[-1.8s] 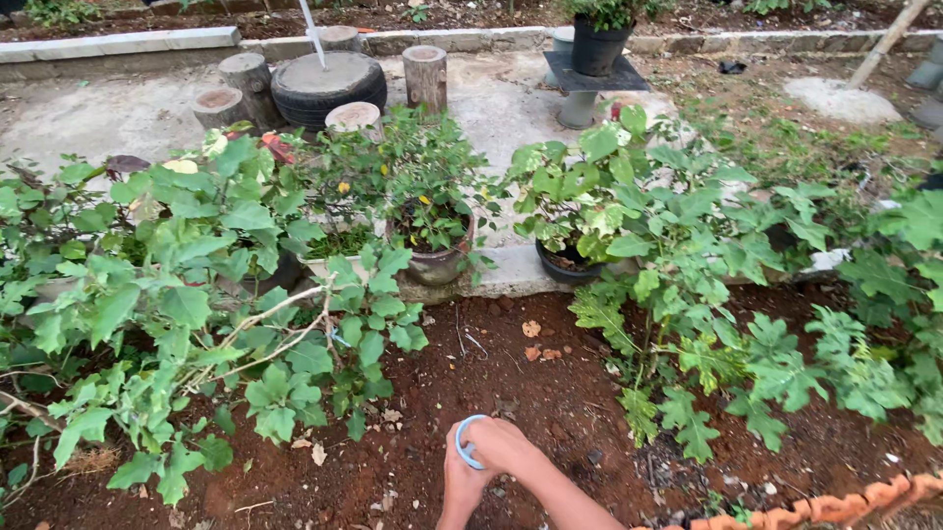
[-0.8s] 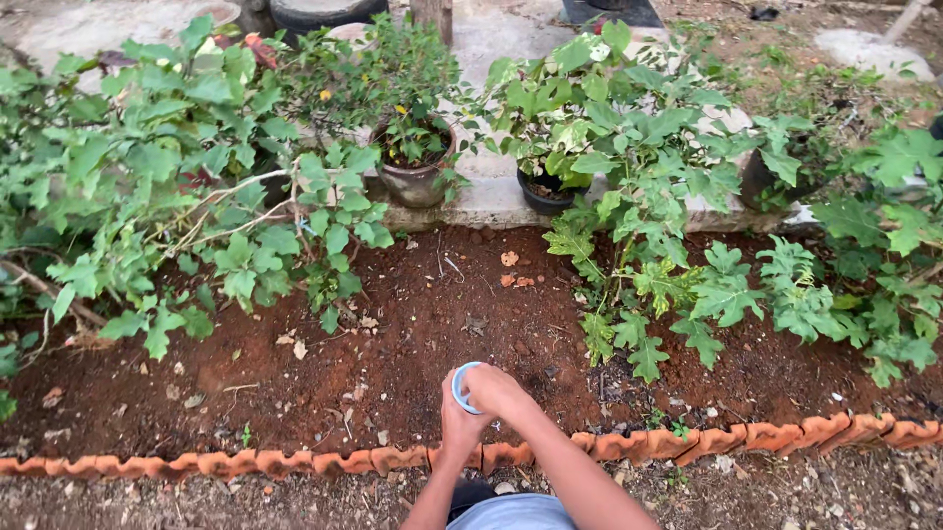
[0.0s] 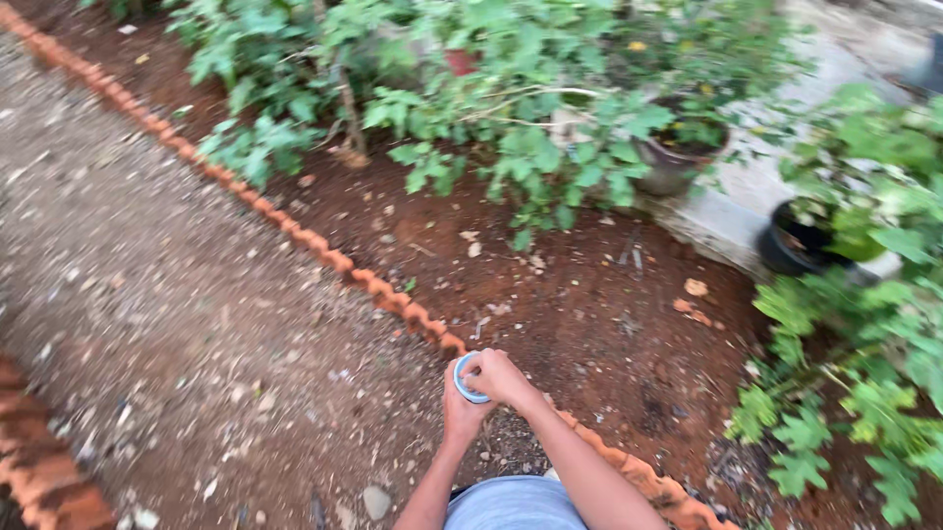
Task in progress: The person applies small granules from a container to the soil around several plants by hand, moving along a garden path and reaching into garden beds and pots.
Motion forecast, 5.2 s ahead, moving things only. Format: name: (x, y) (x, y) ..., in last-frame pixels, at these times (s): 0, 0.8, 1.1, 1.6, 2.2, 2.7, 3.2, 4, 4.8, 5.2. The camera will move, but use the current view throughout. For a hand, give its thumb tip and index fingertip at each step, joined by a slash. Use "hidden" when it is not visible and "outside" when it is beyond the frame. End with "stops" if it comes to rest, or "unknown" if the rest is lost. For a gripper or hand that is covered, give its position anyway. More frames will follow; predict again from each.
light blue plastic cup of white granules: (471, 378) (365, 420) (379, 388) (418, 331) (502, 317) (539, 324) (536, 314) (532, 310) (509, 295) (503, 279)
left hand: (501, 396)/(469, 360) (396, 415)/(345, 406) (408, 390)/(359, 377) (444, 339)/(405, 314) (512, 340)/(502, 298) (552, 347)/(552, 297) (553, 336)/(551, 287) (547, 333)/(547, 292) (524, 315)/(506, 269) (514, 300)/(501, 257)
right hand: (468, 383)/(463, 375) (349, 410)/(349, 418) (365, 373)/(364, 381) (410, 317)/(410, 323) (535, 285)/(538, 301) (680, 337)/(685, 329) (680, 321)/(657, 330) (642, 308)/(644, 300) (615, 272)/(601, 270) (583, 268)/(588, 255)

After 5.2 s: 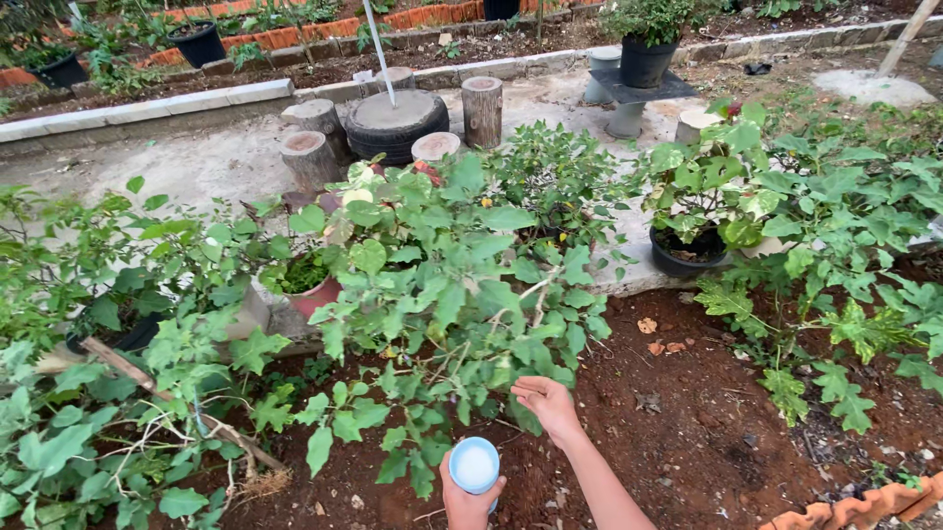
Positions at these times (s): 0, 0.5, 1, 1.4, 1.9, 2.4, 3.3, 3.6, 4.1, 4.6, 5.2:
light blue plastic cup of white granules: (474, 467) (459, 475) (448, 473) (443, 475) (422, 478) (420, 475) (445, 516) outside outside outside outside
left hand: (502, 479)/(454, 447) (488, 486)/(440, 454) (479, 485)/(433, 455) (470, 487)/(424, 452) (450, 493)/(405, 461) (447, 490)/(408, 455) (482, 527)/(435, 489) outside/(413, 513) outside outside outside
right hand: (528, 394)/(520, 379) (542, 391)/(536, 381) (523, 391)/(513, 388) (482, 404)/(480, 395) (439, 421)/(434, 412) (431, 469)/(426, 459) (456, 527)/(443, 520) outside outside outside outside

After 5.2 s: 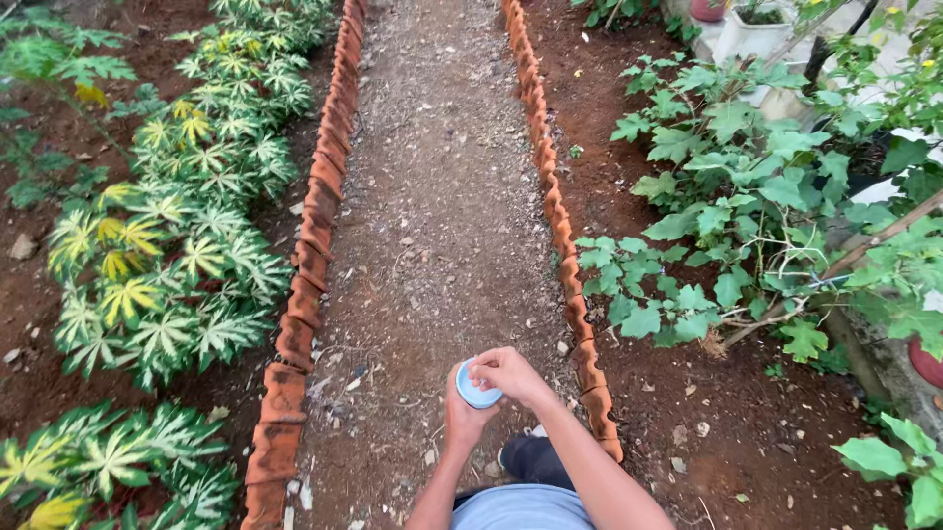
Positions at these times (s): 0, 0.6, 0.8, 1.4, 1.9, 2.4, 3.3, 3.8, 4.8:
light blue plastic cup of white granules: (477, 384) (547, 343) (579, 351) (642, 374) (697, 420) (722, 460) (748, 471) (748, 455) (740, 413)
left hand: (505, 401)/(467, 362) (568, 366)/(540, 322) (593, 378)/(577, 328) (638, 403)/(655, 360) (686, 450)/(713, 408) (720, 495)/(760, 446) (752, 512)/(789, 469) (751, 492)/(785, 438) (740, 446)/(774, 396)
right hand: (476, 373)/(469, 373) (556, 310)/(568, 326) (601, 323)/(607, 342) (682, 373)/(662, 375) (762, 444)/(738, 449) outside outside outside outside

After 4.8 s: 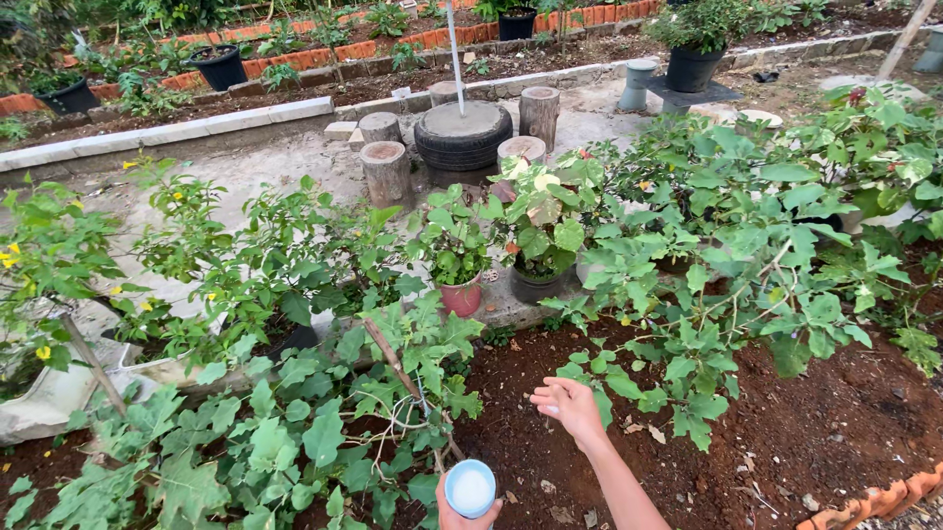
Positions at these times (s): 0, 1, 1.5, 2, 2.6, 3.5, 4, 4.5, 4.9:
light blue plastic cup of white granules: (470, 489) (432, 497) (415, 527) outside outside outside outside outside outside
left hand: (502, 495)/(451, 454) (464, 501)/(412, 469) (447, 526)/(392, 513) outside outside/(349, 527) outside outside outside outside
right hand: (555, 385)/(545, 380) (497, 400)/(480, 395) (463, 424)/(454, 421) (412, 502)/(402, 489) outside outside outside outside outside

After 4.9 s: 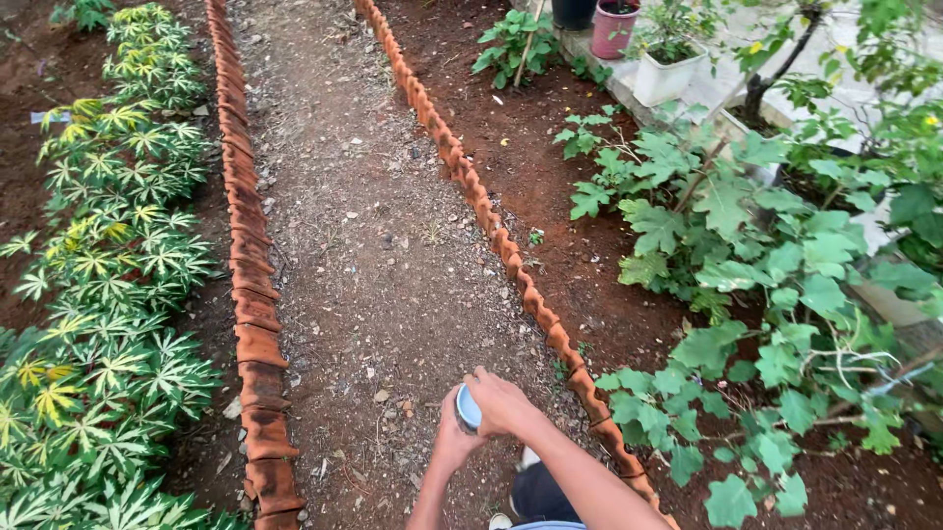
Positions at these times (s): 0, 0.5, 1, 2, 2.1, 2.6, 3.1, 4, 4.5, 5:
light blue plastic cup of white granules: (467, 409) (449, 342) (436, 301) (473, 233) (482, 230) (520, 231) (547, 248) (571, 246) (576, 248) (580, 241)
left hand: (490, 434)/(460, 386) (477, 359)/(445, 330) (463, 305)/(433, 283) (487, 253)/(479, 223) (493, 250)/(486, 218) (523, 248)/(527, 220) (542, 264)/(555, 237) (567, 263)/(579, 237) (572, 265)/(584, 237) (576, 258)/(585, 229)
right hand: (485, 431)/(470, 380) (465, 353)/(448, 311) (446, 310)/(432, 268) (478, 238)/(474, 237) (485, 236)/(481, 234) (522, 224)/(519, 225) (564, 245)/(567, 244) (704, 329)/(701, 325) (697, 311)/(702, 314) (692, 286)/(701, 287)

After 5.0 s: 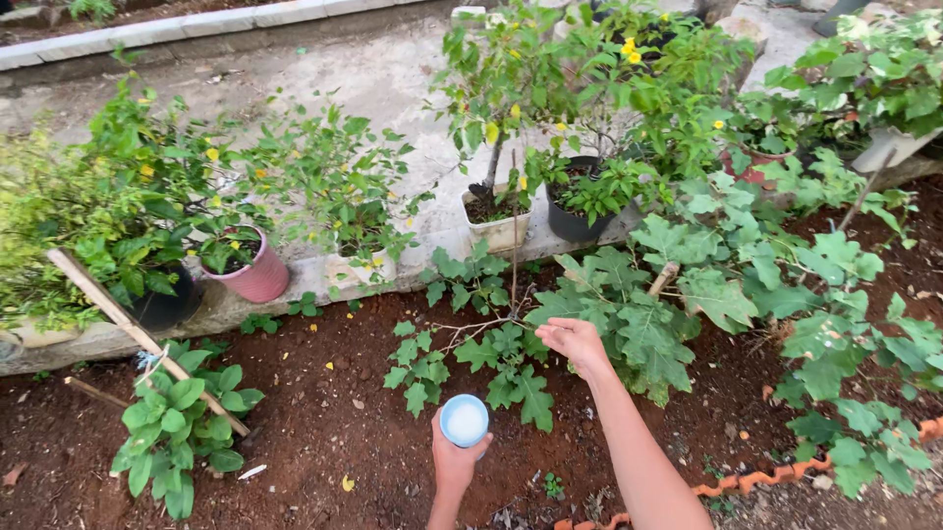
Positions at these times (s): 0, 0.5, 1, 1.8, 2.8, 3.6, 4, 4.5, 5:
light blue plastic cup of white granules: (464, 421) (453, 441) (437, 443) (416, 441) (353, 449) (312, 460) (294, 466) (295, 483) (308, 482)
left hand: (489, 436)/(447, 407) (480, 452)/(436, 427) (465, 453)/(421, 431) (441, 454)/(403, 424) (380, 460)/(344, 436) (338, 471)/(302, 443) (322, 475)/(284, 449) (322, 491)/(281, 469) (342, 492)/(299, 463)
right hand: (555, 329)/(551, 320) (520, 345)/(517, 347) (506, 358)/(502, 345) (490, 353)/(487, 347) (420, 360)/(418, 363) (394, 371)/(393, 360) (367, 372)/(368, 371) (329, 414)/(331, 403) (307, 495)/(301, 483)

